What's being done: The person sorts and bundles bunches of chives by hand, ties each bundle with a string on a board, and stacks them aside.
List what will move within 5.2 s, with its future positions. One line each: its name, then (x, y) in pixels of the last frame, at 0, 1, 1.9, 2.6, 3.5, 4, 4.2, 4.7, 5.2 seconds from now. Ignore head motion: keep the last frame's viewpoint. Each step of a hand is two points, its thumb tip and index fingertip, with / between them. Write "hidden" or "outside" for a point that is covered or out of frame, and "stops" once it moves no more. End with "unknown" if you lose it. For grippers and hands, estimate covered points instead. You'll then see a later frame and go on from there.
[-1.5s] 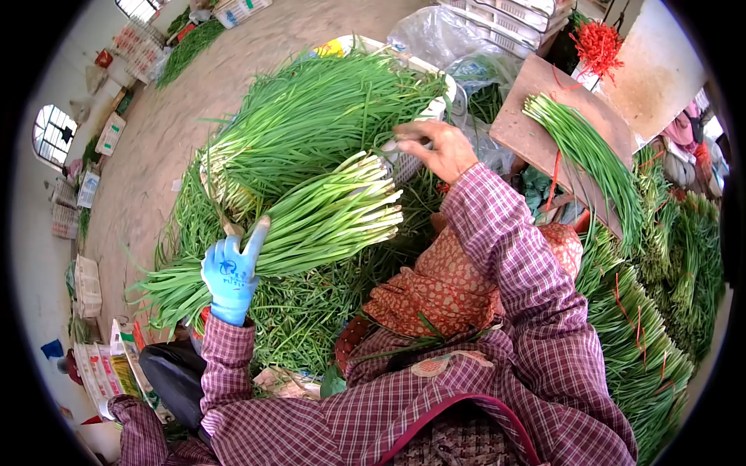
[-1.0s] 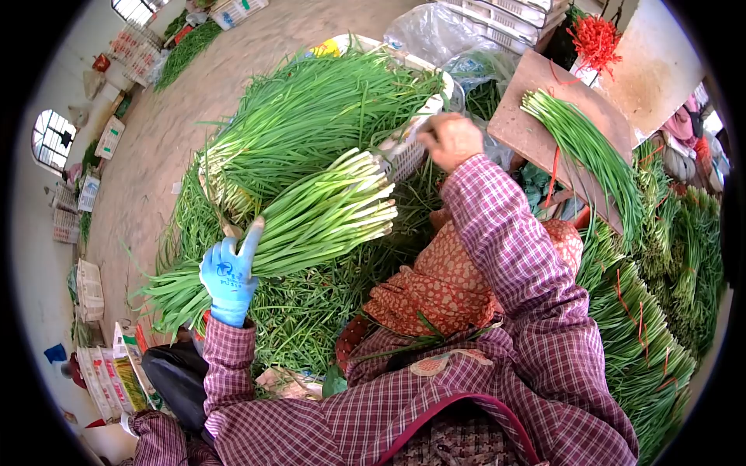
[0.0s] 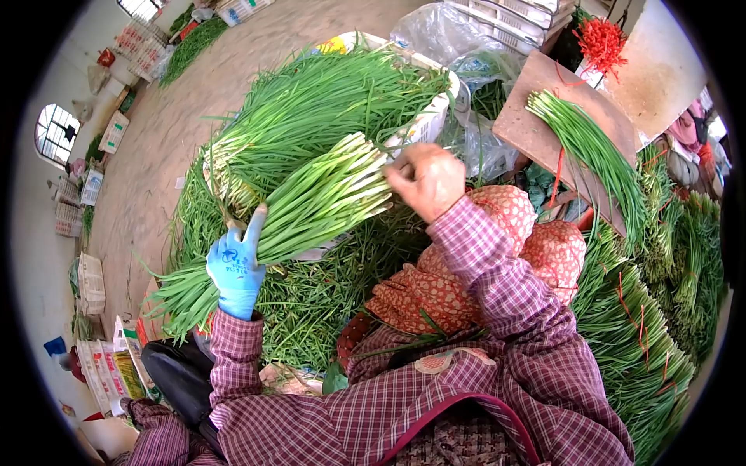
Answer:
bunch of green chives: (298, 216) (294, 207) (286, 197) (320, 216) (341, 224) (340, 231) (322, 212) (442, 175) (405, 200)
left hand: (253, 256)/(261, 205) (264, 252)/(255, 200) (298, 269)/(300, 236) (323, 286)/(326, 255) (338, 300)/(343, 266) (334, 298)/(339, 264) (330, 281)/(335, 259) (482, 245)/(480, 222) (249, 203)/(301, 149)
right hand: (393, 165)/(406, 169) (415, 151)/(422, 153) (382, 118)/(383, 64) (349, 130)/(362, 60) (369, 159)/(370, 131) (388, 145)/(399, 133) (423, 143)/(428, 119) (491, 128)/(408, 131) (430, 185)/(388, 166)

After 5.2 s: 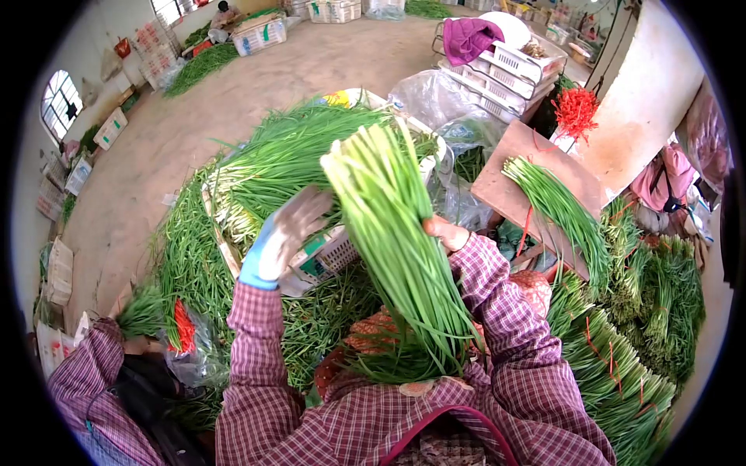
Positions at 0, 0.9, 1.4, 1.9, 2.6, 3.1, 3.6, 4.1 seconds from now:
bunch of green chives: (399, 239) (344, 249) (280, 168) (302, 137) (373, 249) (391, 262) (388, 277) (384, 276)
left hand: (279, 219)/(317, 186) (272, 111)/(300, 86) (207, 42)/(218, 38) outside (491, 291)/(494, 283) (502, 313)/(507, 301) (513, 312)/(533, 295) (510, 315)/(522, 301)
right hand: (423, 226)/(385, 211) (345, 214)/(339, 188) (386, 196)/(392, 140) (386, 263)/(377, 256) (484, 213)/(481, 200) (446, 233)/(445, 227) (366, 247)/(362, 243) (359, 227)/(362, 223)

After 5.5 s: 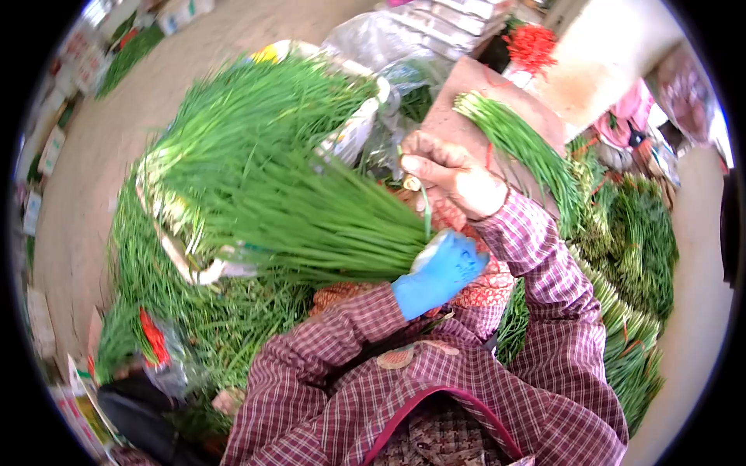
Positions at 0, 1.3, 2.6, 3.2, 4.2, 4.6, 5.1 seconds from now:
bunch of green chives: (344, 224) (582, 42) (508, 131) (508, 128) (522, 133) stops
bunch of green chives: hidden hidden hidden hidden hidden (190, 134) (201, 123)
right hand: (406, 162)/(401, 165) (473, 88)/outside (507, 138)/(519, 104) (516, 114)/(525, 88) (160, 191)/(149, 156) (155, 176)/(152, 156) (155, 159)/(153, 136)

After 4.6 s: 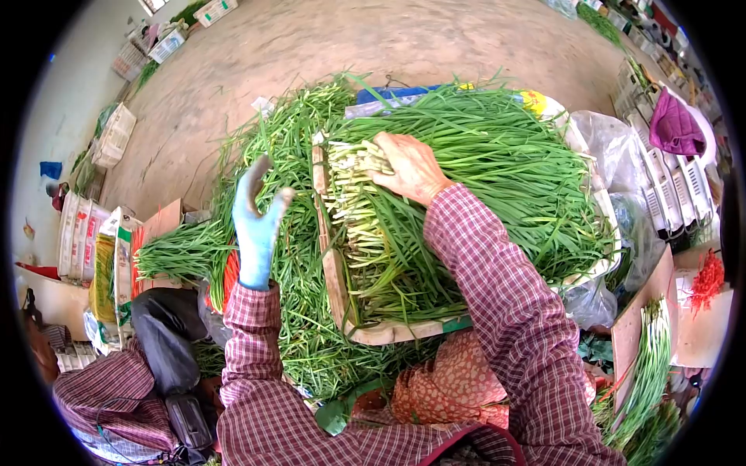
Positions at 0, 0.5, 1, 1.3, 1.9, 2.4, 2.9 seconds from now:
bunch of green chives: (449, 163) (490, 187) (516, 196) (521, 200) (521, 194) (553, 199) (686, 246)
left hand: (294, 192)/(260, 158) (428, 202)/(397, 136) (423, 181)/(402, 146) (435, 187)/(415, 151) (428, 168)/(420, 143) (511, 183)/(503, 153) (509, 230)/(512, 184)
right hand: (371, 174)/(378, 145) (409, 190)/(419, 149) (458, 209)/(487, 160) (460, 211)/(479, 167) (483, 225)/(497, 188) (553, 199)/(570, 174) unknown

